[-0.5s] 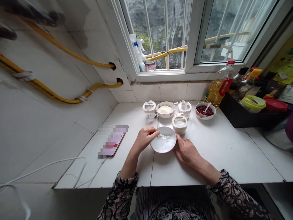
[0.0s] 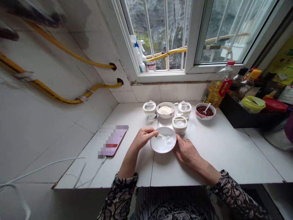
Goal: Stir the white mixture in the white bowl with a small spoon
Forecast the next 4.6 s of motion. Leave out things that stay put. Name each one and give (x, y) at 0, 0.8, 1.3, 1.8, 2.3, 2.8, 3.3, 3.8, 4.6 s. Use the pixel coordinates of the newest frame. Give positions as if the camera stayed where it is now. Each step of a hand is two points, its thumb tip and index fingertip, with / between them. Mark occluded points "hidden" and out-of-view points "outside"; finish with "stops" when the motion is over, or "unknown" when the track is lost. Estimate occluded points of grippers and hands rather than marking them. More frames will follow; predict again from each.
small white plastic spoon: (163, 136) (161, 134) (164, 118) (167, 118) (164, 134) (164, 134) (162, 133) (161, 135) (163, 136)
left hand: (159, 132)/(155, 139) (156, 130)/(152, 137) (157, 116)/(156, 123) (160, 118)/(159, 125) (160, 130)/(157, 137) (160, 131)/(157, 138) (156, 129)/(153, 137) (158, 132)/(155, 139) (160, 134)/(156, 140)

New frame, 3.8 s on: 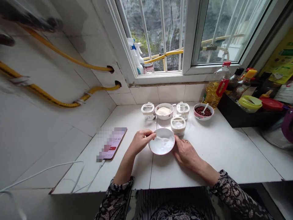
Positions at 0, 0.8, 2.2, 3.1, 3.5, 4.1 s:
small white plastic spoon: (159, 137) (161, 137) (164, 122) (161, 136) (161, 135) (161, 127)
left hand: (157, 134)/(153, 141) (158, 135)/(155, 142) (158, 121)/(157, 128) (156, 131)/(155, 138) (156, 131)/(153, 138) (155, 124)/(151, 131)

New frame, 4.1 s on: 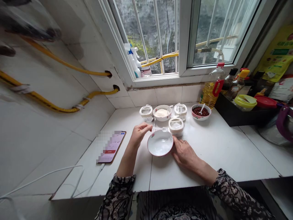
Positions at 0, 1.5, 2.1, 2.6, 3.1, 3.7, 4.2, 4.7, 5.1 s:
small white plastic spoon: (159, 128) (162, 137) (161, 138) (161, 138) (159, 129) (165, 122) (160, 136) (162, 138) (159, 138)
left hand: (153, 126)/(150, 133) (157, 134)/(156, 140) (157, 133)/(156, 140) (156, 134)/(154, 141) (153, 127)/(152, 134) (160, 123)/(159, 128) (154, 133)/(153, 140) (157, 136)/(156, 142) (154, 134)/(152, 141)

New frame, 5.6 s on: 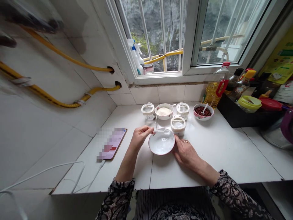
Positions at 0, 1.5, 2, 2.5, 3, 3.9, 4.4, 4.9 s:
small white plastic spoon: (160, 130) (164, 136) (162, 135) (161, 134) (166, 118) (160, 136) (164, 136) (161, 134)
left hand: (154, 128)/(152, 135) (159, 133)/(158, 140) (156, 132)/(155, 139) (156, 131)/(153, 138) (162, 117)/(161, 124) (155, 132)/(152, 139) (160, 134)/(157, 140) (156, 130)/(154, 137)

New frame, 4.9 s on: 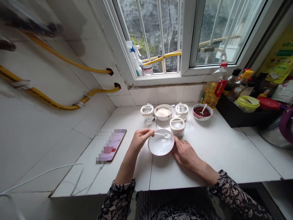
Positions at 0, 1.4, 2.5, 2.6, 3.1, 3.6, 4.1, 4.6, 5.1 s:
small white plastic spoon: (161, 134) (161, 136) (162, 136) (161, 135) (160, 130) (161, 128) (164, 127) (164, 122) (161, 123)
left hand: (156, 131)/(153, 138) (157, 132)/(155, 140) (158, 133)/(155, 140) (156, 132)/(153, 139) (154, 129)/(152, 136) (156, 126)/(153, 133) (158, 125)/(156, 133) (158, 121)/(157, 129) (153, 124)/(153, 130)

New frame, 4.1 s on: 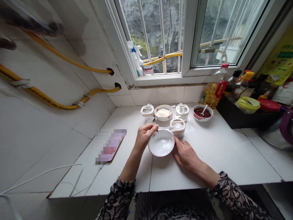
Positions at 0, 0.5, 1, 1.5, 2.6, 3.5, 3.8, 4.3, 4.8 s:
small white plastic spoon: (165, 128) (164, 122) (161, 124) (163, 137) (162, 136) (162, 137) (161, 138) (161, 136) (163, 138)
left hand: (159, 126)/(156, 133) (158, 122)/(158, 129) (154, 124)/(154, 131) (158, 135)/(158, 139) (157, 133)/(155, 139) (156, 134)/(154, 141) (156, 134)/(153, 142) (156, 134)/(155, 140) (158, 136)/(156, 142)

